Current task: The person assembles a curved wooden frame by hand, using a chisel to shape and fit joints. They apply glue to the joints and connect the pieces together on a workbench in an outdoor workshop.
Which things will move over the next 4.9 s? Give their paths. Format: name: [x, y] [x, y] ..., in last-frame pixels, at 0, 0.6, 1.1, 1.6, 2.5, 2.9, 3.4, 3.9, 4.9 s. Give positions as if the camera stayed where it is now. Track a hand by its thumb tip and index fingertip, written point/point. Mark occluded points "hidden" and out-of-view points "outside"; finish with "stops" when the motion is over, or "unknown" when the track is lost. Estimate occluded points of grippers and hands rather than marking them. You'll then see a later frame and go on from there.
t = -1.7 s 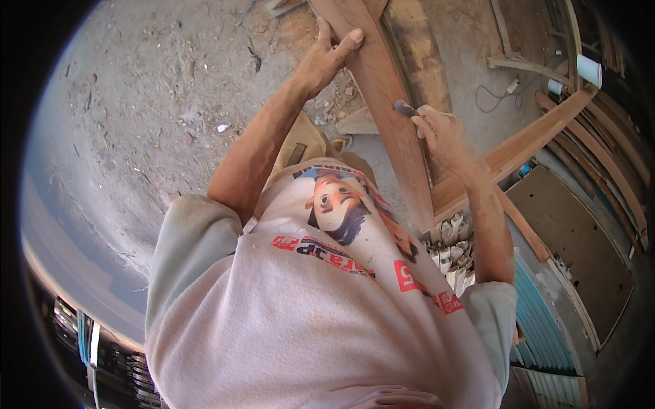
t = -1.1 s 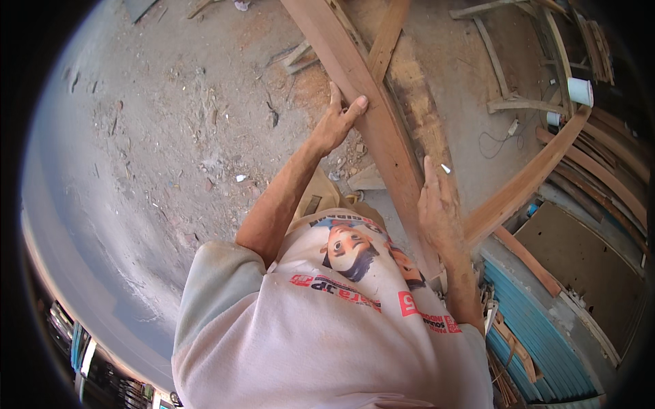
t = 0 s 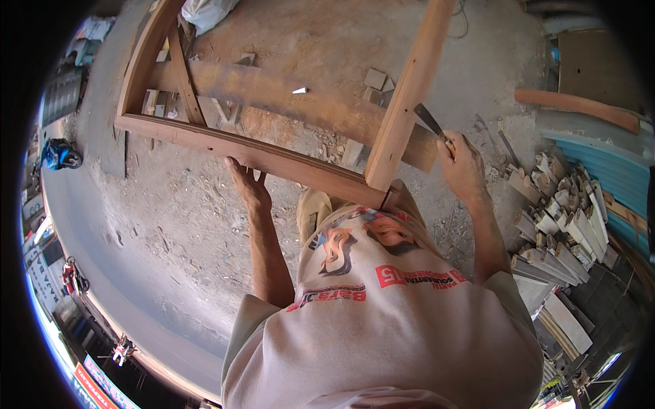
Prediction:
putty knife with wooden handle: [440, 134] [432, 119] [433, 122] [499, 140] [515, 40] [478, 3] outside stops
left hand: [225, 161]/[228, 155] [267, 145]/[253, 153] [263, 145]/[259, 147] [242, 161]/[241, 174] [428, 33]/[389, 18] [439, 40]/[408, 21] [441, 42]/[413, 26] [439, 41]/[413, 22] [438, 42]/[413, 29]
right hand: [441, 143]/[447, 134] [439, 129]/[434, 129] [439, 124]/[439, 122] [505, 144]/[499, 135] [518, 43]/[509, 31] [488, 8]/outside outside outside outside

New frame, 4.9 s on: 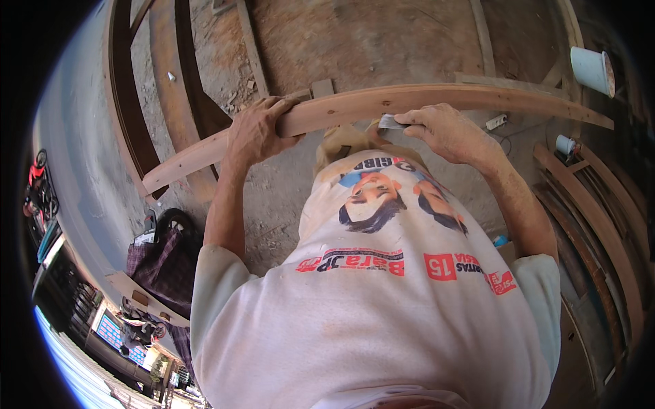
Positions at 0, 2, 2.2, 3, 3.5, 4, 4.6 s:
putty knife with wooden handle: [401, 124] [395, 124] [404, 121] [413, 143] [407, 137] [416, 120] [409, 118]
right hand: [408, 129]/[402, 122] [401, 131]/[410, 124] [408, 135]/[412, 135] [411, 148]/[406, 147] [405, 139]/[408, 136] [418, 126]/[421, 122] [436, 127]/[413, 113]

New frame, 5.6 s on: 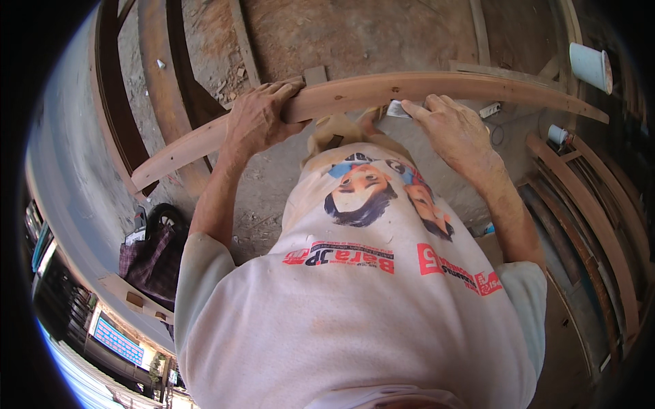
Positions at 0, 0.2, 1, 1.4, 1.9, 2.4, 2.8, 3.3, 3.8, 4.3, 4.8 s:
putty knife with wooden handle: [407, 110] [408, 108] [425, 157] [482, 176] [525, 145] [547, 102] [525, 83] [529, 119] [527, 119] [495, 141] [415, 126]
left hand: [301, 118]/[299, 84] [303, 119]/[302, 82] [322, 95]/[306, 62] [466, 96]/[474, 71] [529, 138]/[511, 132] [559, 98]/[547, 97] [538, 73]/[524, 74] [537, 110]/[531, 113] [534, 115]/[525, 109] [496, 130]/[491, 130] [417, 107]/[406, 110]
right hand: [425, 124]/[412, 105] [421, 117]/[412, 100] [426, 153]/[420, 147] [483, 177]/[479, 168] [520, 157]/[527, 146] [571, 126]/[571, 119] [610, 79]/[608, 78] [584, 51]/[582, 48] [588, 59]/[586, 57] [617, 74]/[614, 71] [505, 67]/[497, 63]

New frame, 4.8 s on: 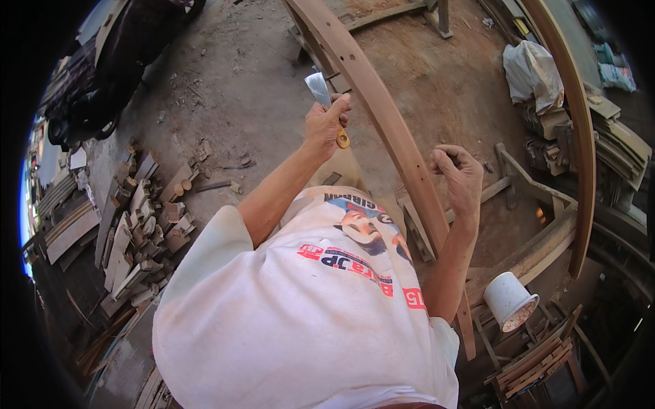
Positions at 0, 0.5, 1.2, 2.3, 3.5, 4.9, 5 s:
putty knife with wooden handle: [329, 108] [315, 63] [326, 73] [328, 67] [325, 67] stops
left hand: [347, 95]/[340, 98] [331, 48]/[328, 58] [347, 67]/[342, 71] [350, 66]/[338, 65] [346, 62]/[336, 61] [341, 61]/[330, 61] [340, 63]/[332, 63]
right hand: [437, 152]/[435, 148] [360, 63]/[362, 67] [352, 60]/[356, 62] [354, 63]/[359, 61] [382, 83]/[382, 80] [392, 94]/[392, 95] [393, 95]/[391, 95]

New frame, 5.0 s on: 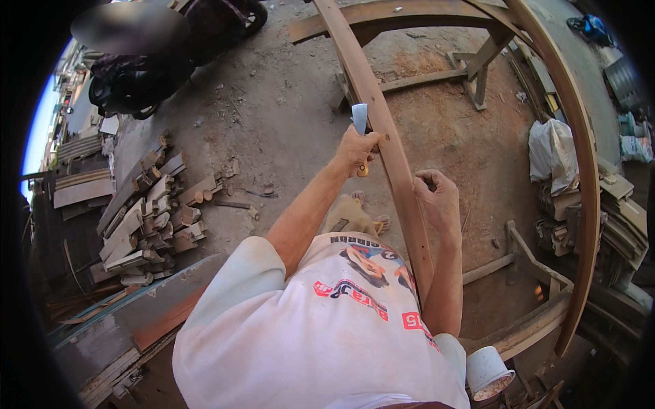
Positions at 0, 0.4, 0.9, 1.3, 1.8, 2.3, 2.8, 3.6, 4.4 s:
putty knife with wooden handle: [361, 136] [339, 134] [317, 34] [326, 30] [326, 30] [326, 26] [319, 25] [325, 27] [317, 35]
left hand: [379, 137]/[372, 133] [357, 122]/[352, 127] [330, 21]/[328, 30] [339, 23]/[332, 32] [339, 23]/[332, 33] [341, 25]/[327, 28] [334, 18]/[324, 26] [339, 22]/[325, 26] [332, 19]/[324, 29]
right hand: [418, 179]/[416, 178] [420, 164]/[419, 164] [363, 43]/[369, 47] [338, 11]/[343, 14] [339, 11]/[343, 13] [351, 18]/[357, 21] [365, 26]/[368, 30] [355, 30]/[358, 33] [381, 14]/[385, 17]

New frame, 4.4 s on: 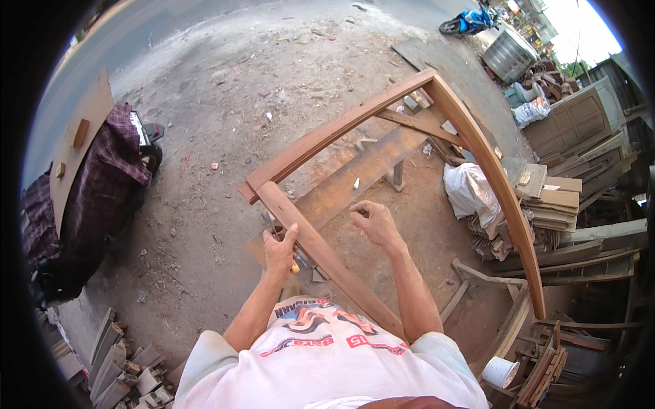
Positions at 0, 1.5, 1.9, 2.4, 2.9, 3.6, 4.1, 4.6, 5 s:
putty knife with wooden handle: [286, 249] [284, 250] [284, 251] [285, 250] [282, 258] [263, 241] [346, 312] [348, 305] [351, 288]
left hand: [297, 227]/[283, 231] [307, 237]/[292, 235] [308, 237]/[291, 234] [307, 238]/[290, 230] [303, 234]/[292, 233] [273, 215]/[269, 223] [354, 318]/[349, 313] [361, 307]/[361, 301] [364, 289]/[361, 275]
right hand: [354, 214]/[354, 210] [376, 107]/[376, 104] [376, 107]/[376, 103] [375, 106]/[376, 103] [378, 136]/[381, 132] [435, 355]/[434, 353] [413, 380]/[413, 377] [421, 383]/[421, 381] [439, 371]/[439, 369]

